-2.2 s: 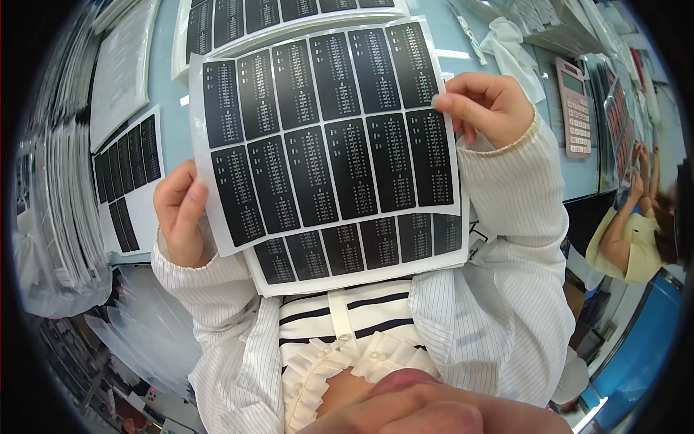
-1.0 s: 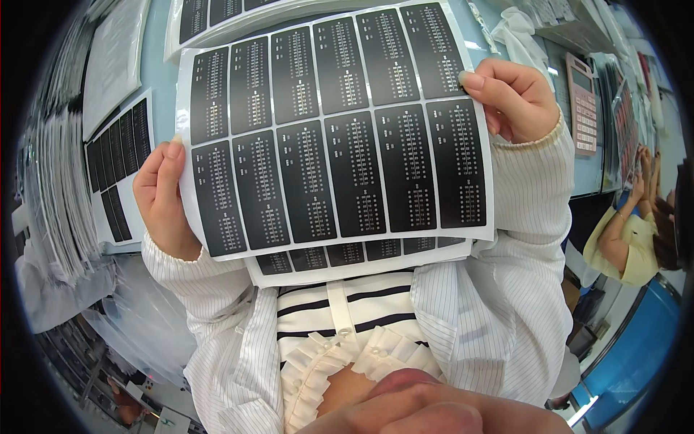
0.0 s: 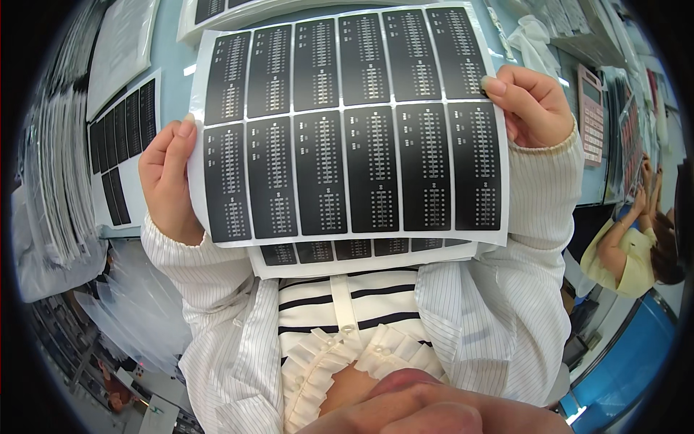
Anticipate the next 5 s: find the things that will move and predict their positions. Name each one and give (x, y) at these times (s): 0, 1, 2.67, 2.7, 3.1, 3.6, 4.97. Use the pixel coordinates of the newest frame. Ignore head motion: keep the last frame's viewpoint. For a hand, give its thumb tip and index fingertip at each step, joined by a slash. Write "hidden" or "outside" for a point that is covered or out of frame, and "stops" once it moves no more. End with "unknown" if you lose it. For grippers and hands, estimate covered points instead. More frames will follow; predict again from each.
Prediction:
white sheet of black labels: (343, 111) (343, 116) (360, 135) (362, 135) (361, 143) (351, 125) outside
left hand: (185, 123)/(202, 139) (205, 123)/(211, 158) (222, 158)/(215, 174) (223, 158)/(214, 175) (226, 161)/(212, 178) (226, 141)/(218, 166) (221, 108)/(235, 129)
right hand: (492, 84)/(500, 110) (523, 75)/(524, 94) (519, 125)/(528, 142) (519, 127)/(528, 145) (503, 131)/(516, 150) (486, 115)/(466, 74) outside

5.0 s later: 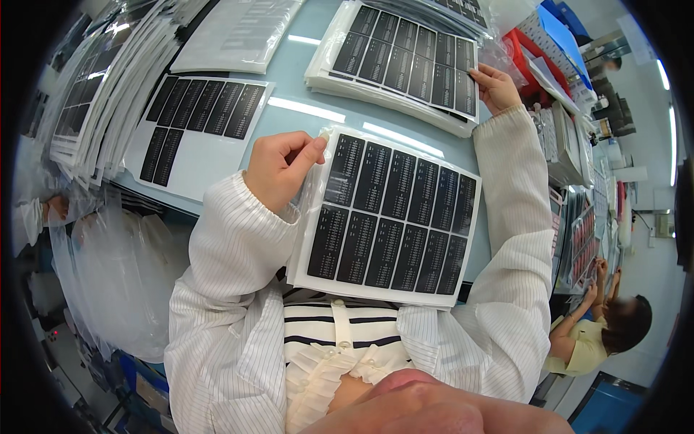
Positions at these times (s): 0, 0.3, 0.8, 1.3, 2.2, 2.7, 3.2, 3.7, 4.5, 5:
white sheet of black labels: (410, 56) (409, 57) (397, 63) stops
clear plastic film: (399, 220) (399, 220) (399, 220) (399, 220) (399, 220) (377, 220) (376, 224) (400, 240) (486, 325) (562, 155)
left hand: (321, 144)/(316, 164) (319, 142)/(314, 159) (342, 157)/(334, 120) (339, 171)/(333, 123) (341, 166)/(339, 122) (326, 113)/(318, 104) (330, 116)/(322, 123) (327, 116)/(313, 128) (319, 112)/(308, 124) (333, 177)/(330, 138)
right hand: (473, 70)/(468, 65) (474, 68)/(470, 64) (473, 75)/(483, 70) (377, 150)/(372, 127) (353, 141)/(349, 121) (354, 132)/(361, 132) (385, 198)/(388, 197) (450, 296)/(447, 298) (526, 349)/(529, 343) (616, 231)/(619, 225)

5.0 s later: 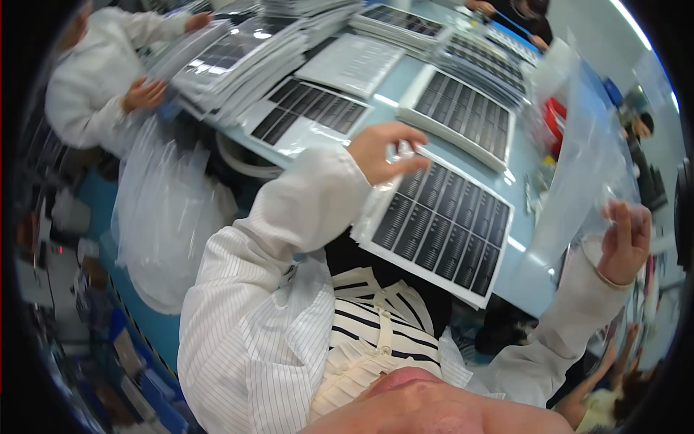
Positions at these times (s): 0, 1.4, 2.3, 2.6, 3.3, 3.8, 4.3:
white sheet of black labels: (445, 219) (445, 219) (445, 219) (448, 225) (457, 222) (479, 191) (474, 186)
clear plastic film: (575, 174) (169, 222) hidden hidden hidden hidden hidden
left hand: (420, 165)/(422, 142) (156, 208)/(143, 202) (359, 168)/(348, 166) (392, 190)/(377, 188) (408, 183)/(395, 185) (410, 153)/(394, 161) (401, 150)/(391, 158)
right hand: (621, 218)/(623, 213) (458, 183)/(456, 154) (518, 237)/(518, 233) (501, 255)/(509, 250) (506, 252)/(511, 254) (541, 234)/(541, 241) (539, 228)/(539, 234)

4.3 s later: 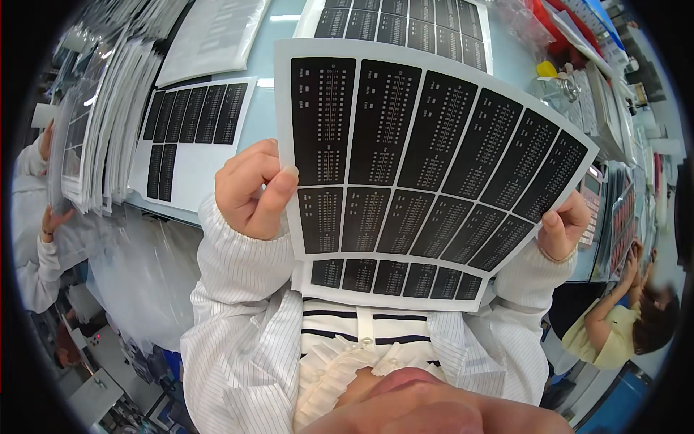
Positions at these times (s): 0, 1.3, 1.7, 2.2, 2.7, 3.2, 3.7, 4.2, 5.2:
left hand: (291, 170)/(283, 184) (292, 166)/(284, 179) (290, 167)/(282, 180) (287, 164)/(282, 177) (284, 164)/(280, 176) (282, 164)/(279, 175) (279, 163)/(280, 174) (276, 163)/(275, 175) (272, 164)/(273, 175)

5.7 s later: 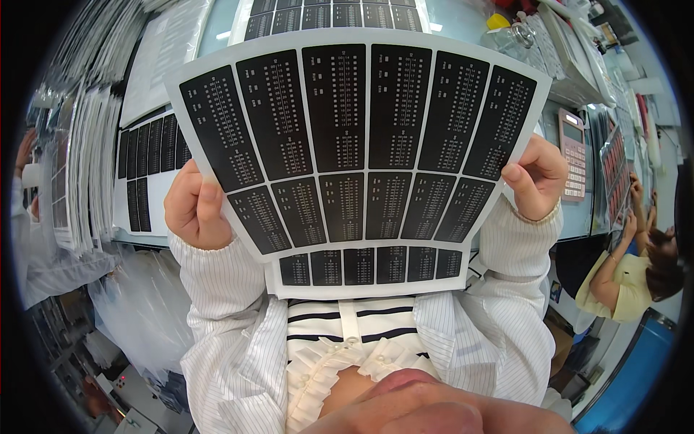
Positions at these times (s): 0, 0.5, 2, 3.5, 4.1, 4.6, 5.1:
left hand: (208, 180)/(219, 187) (205, 180)/(216, 190) (194, 184)/(212, 182) (198, 180)/(216, 181) (196, 180)/(214, 183) stops
right hand: (507, 169)/(509, 171) (505, 167)/(508, 172) (498, 168)/(503, 175) (495, 172)/(501, 179) (492, 174)/(498, 177) (485, 181)/(495, 175) (487, 181)/(495, 173)

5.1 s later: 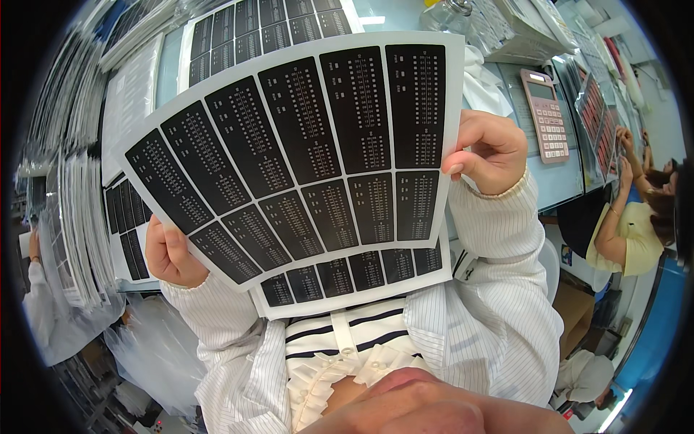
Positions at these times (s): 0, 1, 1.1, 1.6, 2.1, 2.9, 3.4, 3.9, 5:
white sheet of black labels: (298, 189) (318, 164) (320, 162) (351, 118) (303, 46) (328, 62) (329, 60) (327, 58) (323, 60)
left hand: (167, 230)/(184, 227) (200, 199)/(205, 212) (202, 196)/(207, 209) (250, 204)/(245, 218) (205, 186)/(198, 207) (201, 178)/(198, 192) (194, 175)/(194, 190) stops
right hand: (442, 168)/(450, 158) (456, 121)/(440, 101) (455, 120)/(438, 98) (487, 78)/(472, 56) (514, 28)/(495, 10) (499, 50)/(484, 28) stops

